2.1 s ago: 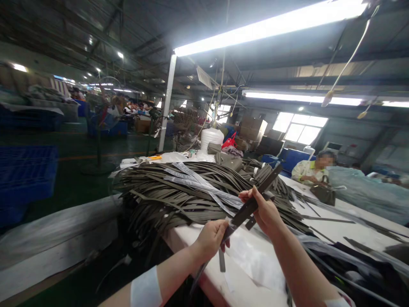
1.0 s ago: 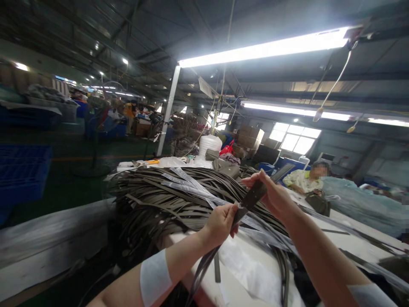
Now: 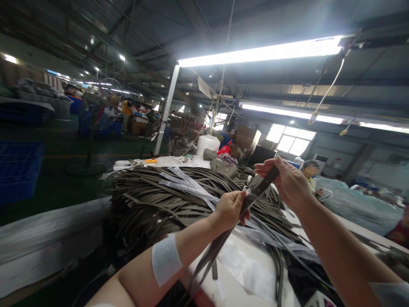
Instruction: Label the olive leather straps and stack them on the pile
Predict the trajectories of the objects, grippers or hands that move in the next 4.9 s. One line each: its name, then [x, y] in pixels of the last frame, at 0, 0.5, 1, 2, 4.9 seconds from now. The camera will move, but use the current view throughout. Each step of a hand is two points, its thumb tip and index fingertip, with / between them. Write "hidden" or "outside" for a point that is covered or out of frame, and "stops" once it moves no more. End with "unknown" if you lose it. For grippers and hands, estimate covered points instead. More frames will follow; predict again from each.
olive leather strap in clear plastic sleeve: [249, 200] [246, 195] [245, 194] [237, 243] outside
left hand: [247, 190]/[246, 208] [244, 184]/[246, 203] [247, 184]/[245, 199] [232, 197]/[232, 205] outside
right hand: [276, 155]/[266, 163] [266, 162]/[253, 167] [261, 167]/[264, 175] [268, 197]/[269, 199] outside

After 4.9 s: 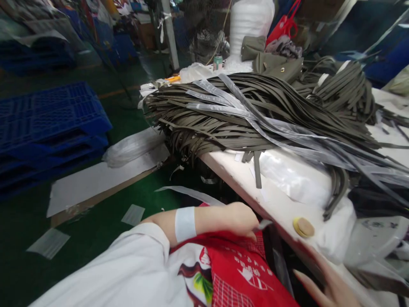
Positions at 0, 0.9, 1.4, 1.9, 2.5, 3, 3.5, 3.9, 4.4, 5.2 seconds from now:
olive leather strap in clear plastic sleeve: [268, 229] [267, 252] [272, 255] [275, 257] [280, 253] [283, 263] [299, 271] [355, 245] outside outside
left hand: [253, 240]/[244, 232] [259, 247]/[246, 246] [274, 253]/[269, 249] [275, 254]/[262, 248] [274, 251]/[261, 247] [281, 257]/[274, 256] [283, 258]/[258, 253] [335, 188]/[341, 199] outside outside/[329, 294]
right hand: [282, 265]/[282, 236] [275, 261]/[281, 277] [261, 255]/[255, 247] [267, 259]/[259, 251] [277, 259]/[266, 248] [271, 263]/[266, 262] [328, 292]/[321, 298] [350, 306]/[329, 293] unknown

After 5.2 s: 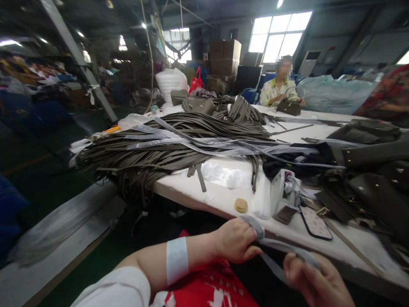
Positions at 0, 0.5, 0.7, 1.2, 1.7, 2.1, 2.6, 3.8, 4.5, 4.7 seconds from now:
olive leather strap in clear plastic sleeve: [272, 243] [227, 232] [244, 235] [230, 224] [234, 223] [228, 214] [218, 203] [220, 268] [198, 267] [197, 267]
left hand: [261, 250]/[254, 240] [227, 198]/[238, 208] [236, 232]/[237, 233] [228, 200]/[241, 208] [226, 200]/[232, 230] [231, 226]/[225, 223] [209, 180]/[218, 200] [225, 240]/[230, 226] [205, 247]/[208, 255] [199, 248]/[203, 254]
right hand: [300, 259]/[287, 275] [214, 259]/[209, 274] [264, 254]/[254, 276] [219, 272]/[214, 288] [236, 235]/[233, 220] [243, 231]/[240, 244] [226, 223]/[221, 225] [221, 254]/[223, 255] [199, 269]/[198, 270] [204, 248]/[208, 248]

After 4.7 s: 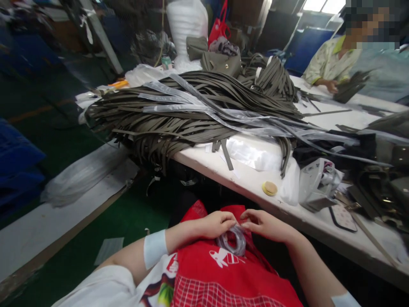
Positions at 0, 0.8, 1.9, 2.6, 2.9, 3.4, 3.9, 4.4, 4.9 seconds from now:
olive leather strap in clear plastic sleeve: [233, 240] [231, 237] [235, 236] [242, 242] [245, 244] [244, 239] [244, 240] [243, 239] [251, 224]
small white paper label strip: hidden hidden [252, 244] [243, 229] [249, 224] [247, 221] [247, 222] [243, 229] [256, 221]
left hand: [234, 224]/[237, 230] [236, 226]/[234, 229] [238, 214]/[237, 227] [245, 223]/[239, 236] [249, 230]/[243, 242] [246, 224]/[242, 234] [245, 227]/[242, 220] [246, 235]/[243, 226] [262, 216]/[253, 213]
right hand: [241, 226]/[240, 224] [238, 170]/[235, 173] [260, 247]/[276, 263] [247, 222]/[249, 230] [247, 212]/[244, 227] [248, 217]/[242, 222] [247, 224]/[244, 227] [244, 227]/[245, 228] [262, 230]/[251, 217]

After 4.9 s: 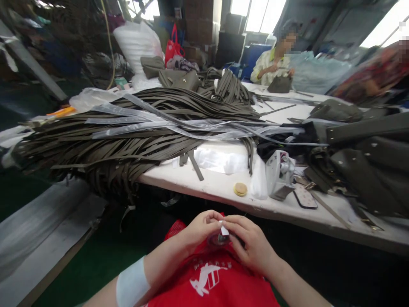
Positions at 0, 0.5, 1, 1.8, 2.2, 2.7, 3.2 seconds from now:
olive leather strap in clear plastic sleeve: [219, 235] [234, 228] [234, 229] [220, 216] [219, 216] [225, 208] [275, 162]
small white paper label strip: [224, 230] [230, 235] [229, 236] [222, 221] [218, 217] [223, 218] [270, 169]
left hand: [227, 225]/[223, 222] [234, 232]/[230, 226] [233, 233]/[230, 226] [220, 223]/[219, 207] [222, 220]/[222, 209] [223, 220]/[226, 209] [208, 190]/[207, 177]
right hand: [232, 238]/[218, 228] [292, 180]/[287, 184] [289, 193]/[287, 196] [228, 227]/[231, 236] [222, 224]/[226, 232] [225, 224]/[217, 214] [268, 171]/[267, 167]

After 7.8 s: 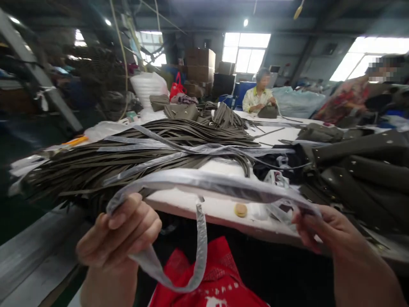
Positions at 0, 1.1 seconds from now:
olive leather strap in clear plastic sleeve: [208, 182] [348, 279]
left hand: [135, 211]/[135, 218] [305, 293]/outside
right hand: [302, 216]/[292, 222] outside

